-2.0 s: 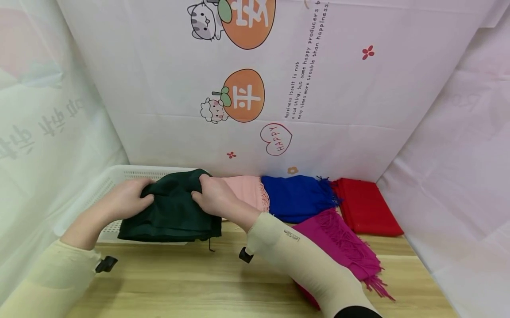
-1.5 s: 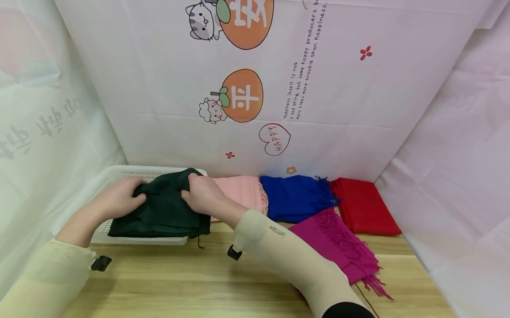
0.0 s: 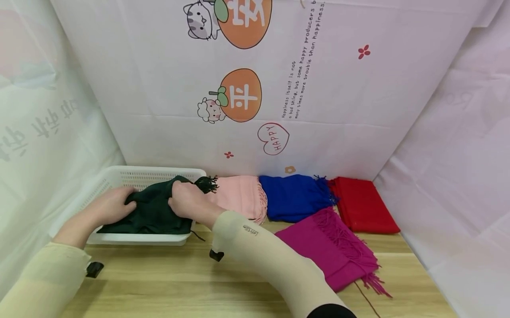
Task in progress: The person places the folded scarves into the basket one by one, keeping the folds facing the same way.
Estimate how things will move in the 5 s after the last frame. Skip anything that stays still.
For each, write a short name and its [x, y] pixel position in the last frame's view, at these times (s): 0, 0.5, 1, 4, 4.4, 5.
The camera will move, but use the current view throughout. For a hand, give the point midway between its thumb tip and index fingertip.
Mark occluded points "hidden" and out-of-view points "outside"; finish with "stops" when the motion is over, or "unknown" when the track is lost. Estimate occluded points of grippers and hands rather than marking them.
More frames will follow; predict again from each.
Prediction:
right hand: [178, 195] [176, 198] [175, 201] [178, 211] [174, 200] [179, 197]

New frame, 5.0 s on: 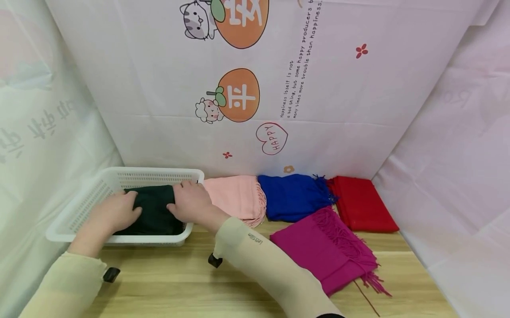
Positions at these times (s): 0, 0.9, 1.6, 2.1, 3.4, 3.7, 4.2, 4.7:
left hand: [141, 202] [163, 204] [178, 207] [189, 209] [223, 220] [234, 223] [245, 226] [253, 231]
right hand: [178, 198] [193, 203] [218, 206] [237, 208] [282, 214] [291, 214] [307, 215] [318, 218]

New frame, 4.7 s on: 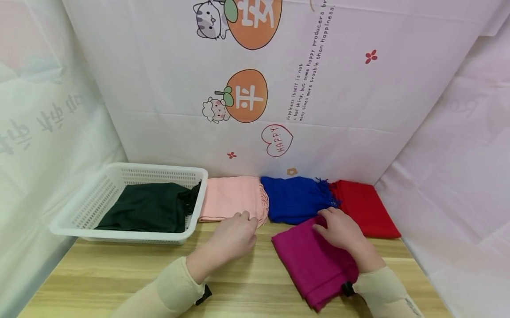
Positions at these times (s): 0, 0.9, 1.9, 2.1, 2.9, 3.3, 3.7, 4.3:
left hand: [257, 232] [269, 244] [290, 254] [292, 254] [299, 257] [299, 261] [301, 262] [289, 259]
right hand: [321, 221] [334, 228] [334, 228] [334, 228] [334, 229] [334, 229] [333, 230] [327, 233]

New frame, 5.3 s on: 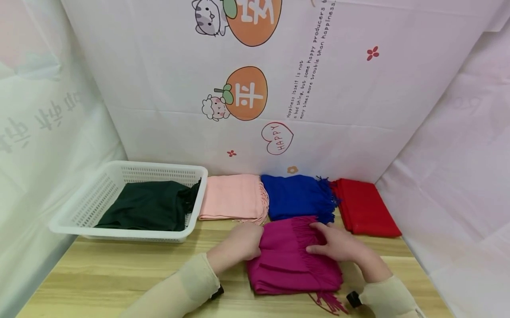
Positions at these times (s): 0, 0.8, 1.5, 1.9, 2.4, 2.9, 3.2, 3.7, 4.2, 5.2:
magenta folded scarf: [295, 256] [285, 255] [284, 255] [284, 255] [285, 257] [285, 258] [285, 258] [282, 259] [276, 255] [252, 231]
left hand: [261, 247] [254, 242] [255, 247] [254, 250] [255, 247] [254, 247] [252, 248] [250, 247] [247, 242] [223, 217]
right hand: [313, 237] [307, 247] [308, 248] [307, 247] [307, 251] [307, 249] [306, 249] [304, 251] [300, 247] [280, 224]

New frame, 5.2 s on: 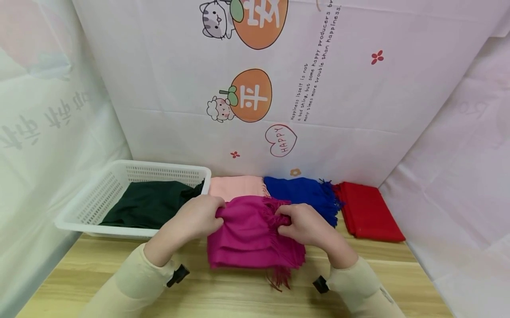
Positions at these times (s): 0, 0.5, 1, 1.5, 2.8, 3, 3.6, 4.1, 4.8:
magenta folded scarf: [254, 232] [241, 222] [226, 214] [213, 210] [179, 203] [175, 202] [163, 203] [156, 203] [150, 204]
left hand: [226, 217] [213, 206] [200, 196] [190, 190] [159, 185] [156, 185] [147, 184] [141, 184] [133, 187]
right hand: [282, 225] [271, 214] [255, 206] [243, 201] [209, 191] [205, 190] [193, 192] [186, 194] [179, 197]

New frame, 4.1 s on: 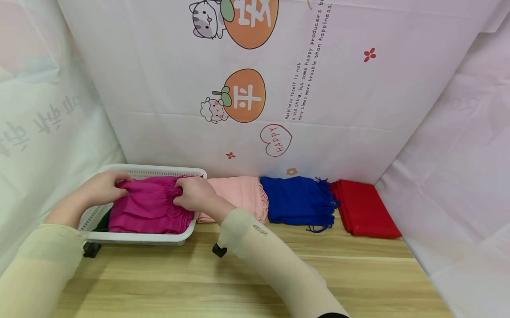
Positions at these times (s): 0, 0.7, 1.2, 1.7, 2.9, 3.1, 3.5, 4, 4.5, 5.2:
magenta folded scarf: [151, 207] [146, 207] [147, 206] [141, 204] [149, 208] [149, 208] [149, 207] [148, 209] [150, 209] [136, 210]
left hand: [135, 188] [127, 191] [126, 189] [119, 186] [126, 198] [130, 199] [131, 200] [130, 196] [144, 192] [175, 190]
right hand: [181, 196] [174, 200] [172, 197] [167, 196] [177, 207] [178, 209] [175, 206] [175, 202] [185, 200] [204, 197]

